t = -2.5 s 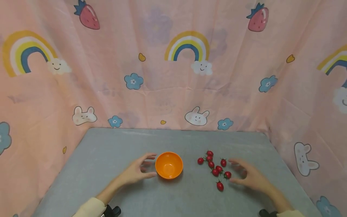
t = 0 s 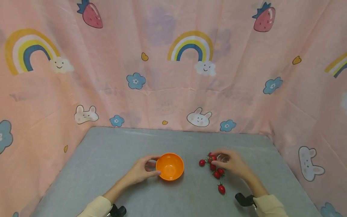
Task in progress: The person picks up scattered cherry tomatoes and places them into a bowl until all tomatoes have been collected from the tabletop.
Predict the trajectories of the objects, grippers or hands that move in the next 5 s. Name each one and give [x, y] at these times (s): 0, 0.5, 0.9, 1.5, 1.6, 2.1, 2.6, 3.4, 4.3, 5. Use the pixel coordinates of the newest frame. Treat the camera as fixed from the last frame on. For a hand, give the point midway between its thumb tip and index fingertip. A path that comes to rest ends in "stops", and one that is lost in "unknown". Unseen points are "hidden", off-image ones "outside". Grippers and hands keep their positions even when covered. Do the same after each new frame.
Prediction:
red cherry tomato: [213, 159] [203, 157] [195, 157] [184, 159] [183, 160] [165, 170] stops
right hand: [215, 158] [205, 157] [198, 158] [187, 161] [186, 161] [189, 160] [205, 160] [223, 166] [227, 182] [224, 187]

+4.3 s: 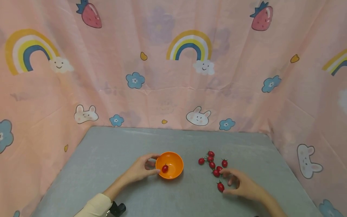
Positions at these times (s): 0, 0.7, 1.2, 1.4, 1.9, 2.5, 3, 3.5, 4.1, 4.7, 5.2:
red cherry tomato: [221, 187] [220, 187] [220, 186] [219, 185] [218, 176] [209, 162] [199, 158] [190, 156] [181, 160] [170, 170] [170, 170]
right hand: [226, 180] [223, 185] [223, 185] [222, 183] [220, 174] [211, 162] [203, 158] [194, 157] [185, 159] [193, 160] [209, 160]

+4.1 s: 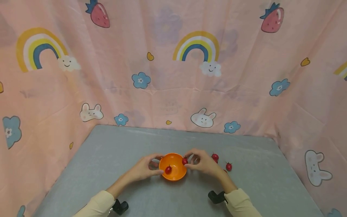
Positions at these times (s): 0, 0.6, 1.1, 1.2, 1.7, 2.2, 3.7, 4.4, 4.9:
red cherry tomato: [185, 162] [174, 172] stops
red cherry tomato: [229, 167] [229, 167] [229, 167] [229, 167] [229, 167] [229, 167] [230, 165] [220, 160] [211, 158]
right hand: [189, 161] [197, 162] [214, 163] [217, 163] [230, 165] [235, 165] [232, 164] [223, 160] [214, 159]

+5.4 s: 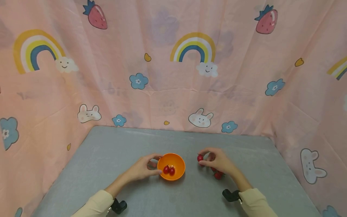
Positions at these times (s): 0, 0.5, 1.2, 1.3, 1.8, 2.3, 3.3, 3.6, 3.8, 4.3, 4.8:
red cherry tomato: [200, 158] [191, 159] [179, 167] [176, 168] stops
right hand: [204, 158] [195, 158] [188, 162] [189, 162] [201, 160] [215, 162] [225, 166] [225, 168] [225, 171] [224, 171] [226, 167]

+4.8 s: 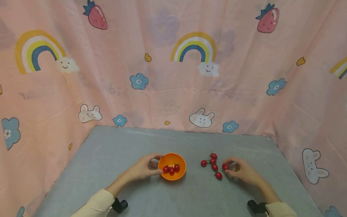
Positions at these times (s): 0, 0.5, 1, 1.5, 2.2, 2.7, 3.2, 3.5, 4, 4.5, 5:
red cherry tomato: [226, 167] [223, 160] [216, 157] [207, 156] [195, 156] [189, 160] [184, 161] [180, 166] [177, 173] stops
right hand: [227, 167] [225, 161] [219, 158] [210, 157] [199, 157] [193, 160] [187, 162] [188, 161] [201, 159] [213, 160] [221, 166]

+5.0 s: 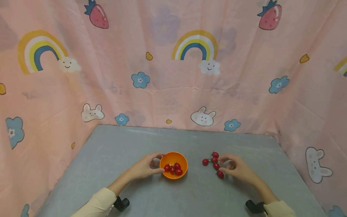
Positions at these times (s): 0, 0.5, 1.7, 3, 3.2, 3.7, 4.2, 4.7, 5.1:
red cherry tomato: [220, 174] [220, 174] [222, 166] [201, 155] [199, 155] [192, 156] [187, 158] [183, 159] [182, 165]
right hand: [222, 164] [223, 170] [225, 165] [205, 155] [202, 155] [196, 156] [190, 158] [186, 158] [191, 158]

